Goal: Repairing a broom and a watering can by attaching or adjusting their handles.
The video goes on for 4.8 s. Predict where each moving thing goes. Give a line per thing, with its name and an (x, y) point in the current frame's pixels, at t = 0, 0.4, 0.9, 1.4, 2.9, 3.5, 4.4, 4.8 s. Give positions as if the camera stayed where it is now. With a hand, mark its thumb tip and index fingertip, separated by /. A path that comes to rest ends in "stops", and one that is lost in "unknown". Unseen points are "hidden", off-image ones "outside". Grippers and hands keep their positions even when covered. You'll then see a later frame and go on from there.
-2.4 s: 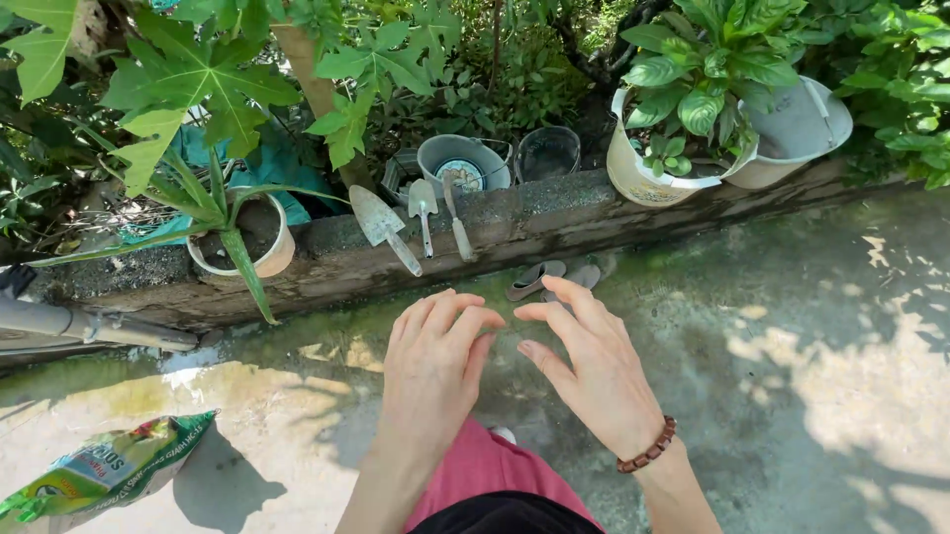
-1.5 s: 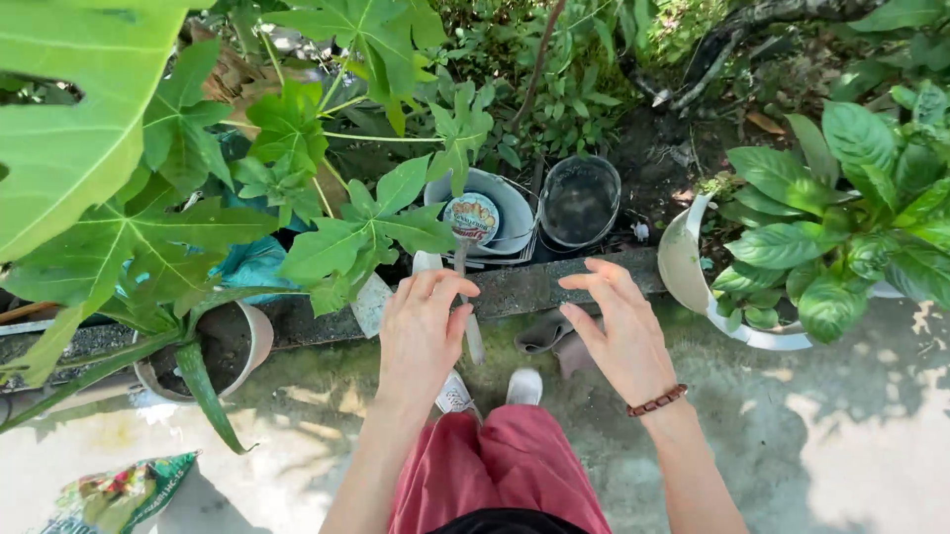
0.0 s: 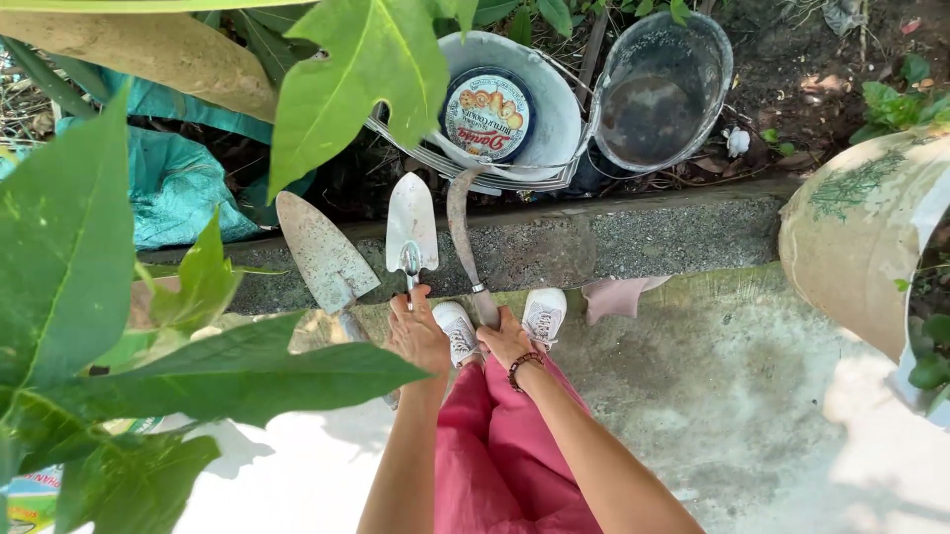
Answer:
rusty sickle with wooden handle: (469, 264) (507, 257) (589, 247) (627, 257) (616, 271) (566, 282) (524, 283) (554, 294)
left hand: (424, 317)/(423, 290) (447, 310)/(433, 267) (507, 292)/(503, 243) (555, 296)/(550, 251) (537, 276)/(513, 241) (515, 329)/(485, 295) (502, 337)/(473, 306) (500, 337)/(472, 304)
right hand: (477, 331)/(493, 321) (502, 312)/(516, 311) (562, 298)/(568, 311) (616, 325)/(637, 312) (625, 346)/(654, 328) (593, 323)/(608, 296) (567, 327)/(567, 300) (559, 346)/(566, 333)

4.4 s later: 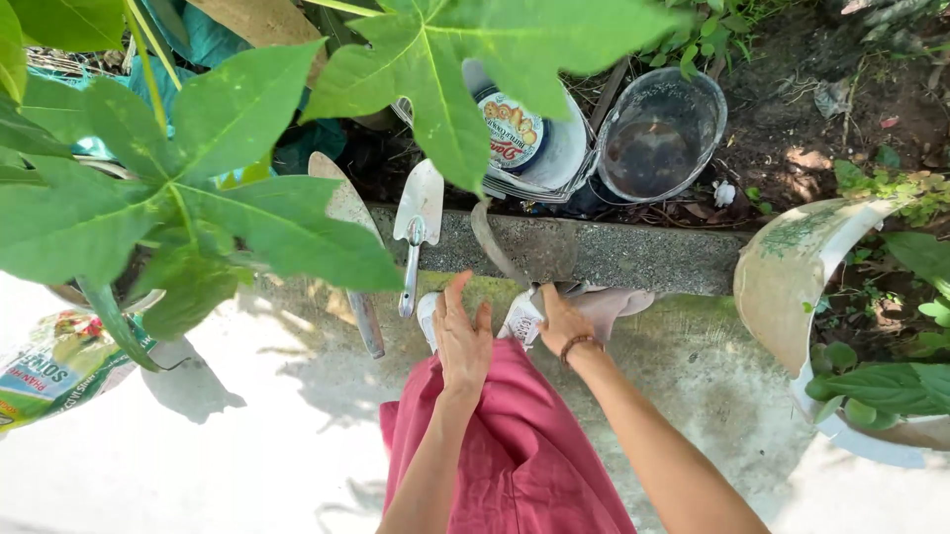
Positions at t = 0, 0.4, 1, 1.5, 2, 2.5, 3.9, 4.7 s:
rusty sickle with wooden handle: (514, 273) (539, 283) (547, 304) (519, 317) (511, 293) (465, 315) outside outside
left hand: (484, 307)/(465, 275) (483, 307)/(464, 272) (471, 296)/(452, 261) (475, 308)/(459, 271) (472, 316)/(453, 281) (441, 323)/(425, 304) outside outside
right hand: (545, 322)/(549, 299) (534, 334)/(543, 324) (549, 342)/(540, 356) (537, 357)/(546, 334) (533, 330)/(543, 305) (489, 373)/(498, 335) outside outside

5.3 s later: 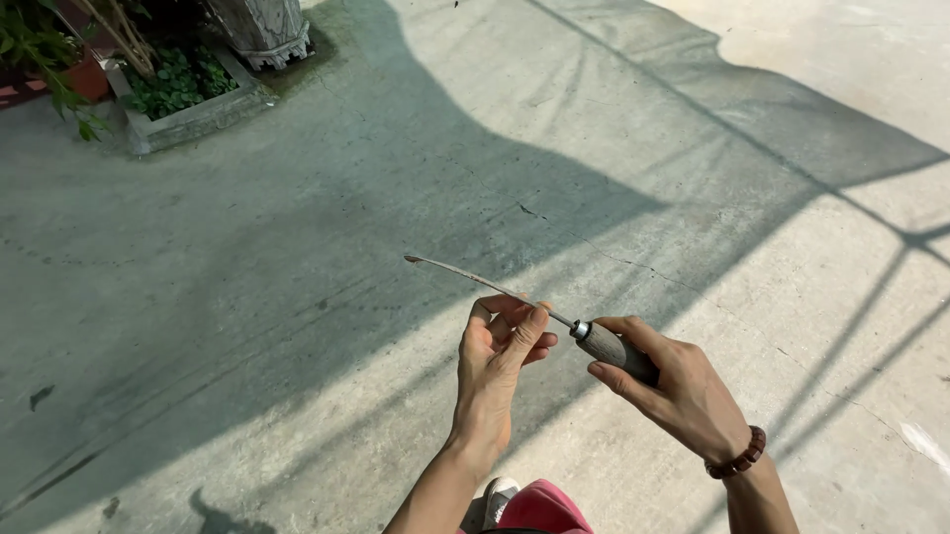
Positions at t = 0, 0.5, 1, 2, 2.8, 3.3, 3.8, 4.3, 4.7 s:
rusty sickle with wooden handle: (543, 310) (500, 93) outside outside outside outside outside outside outside
left hand: (540, 313)/(526, 308) (495, 80)/(491, 93) outside outside outside outside outside outside outside
right hand: (592, 373)/(593, 328) (536, 130)/(540, 117) (500, 2)/outside outside outside outside outside outside outside

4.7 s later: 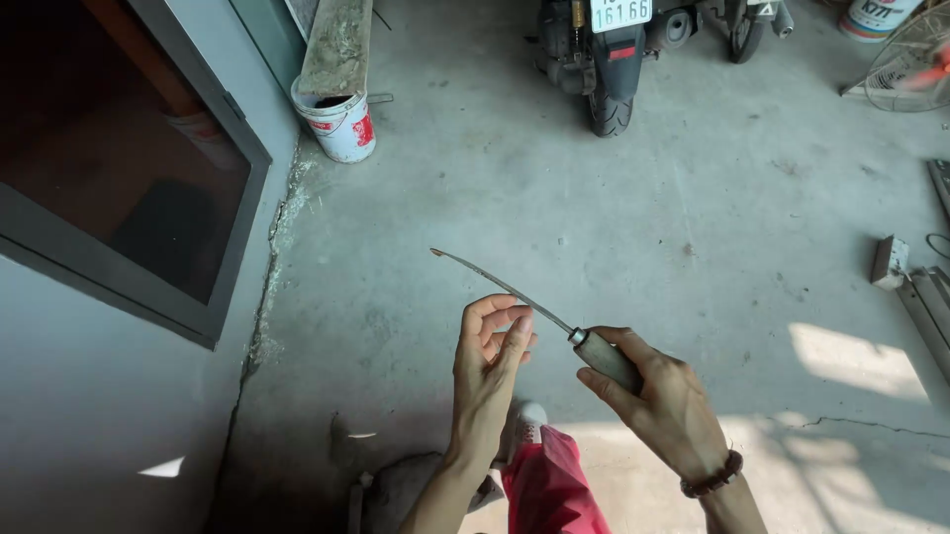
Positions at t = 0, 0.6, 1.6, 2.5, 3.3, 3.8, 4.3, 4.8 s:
rusty sickle with wooden handle: (552, 317) (502, 84) outside outside outside outside outside outside
left hand: (522, 317)/(514, 302) (493, 73)/(483, 81) outside outside outside outside outside outside
right hand: (577, 372)/(596, 336) (519, 114)/(528, 101) outside outside outside outside outside outside

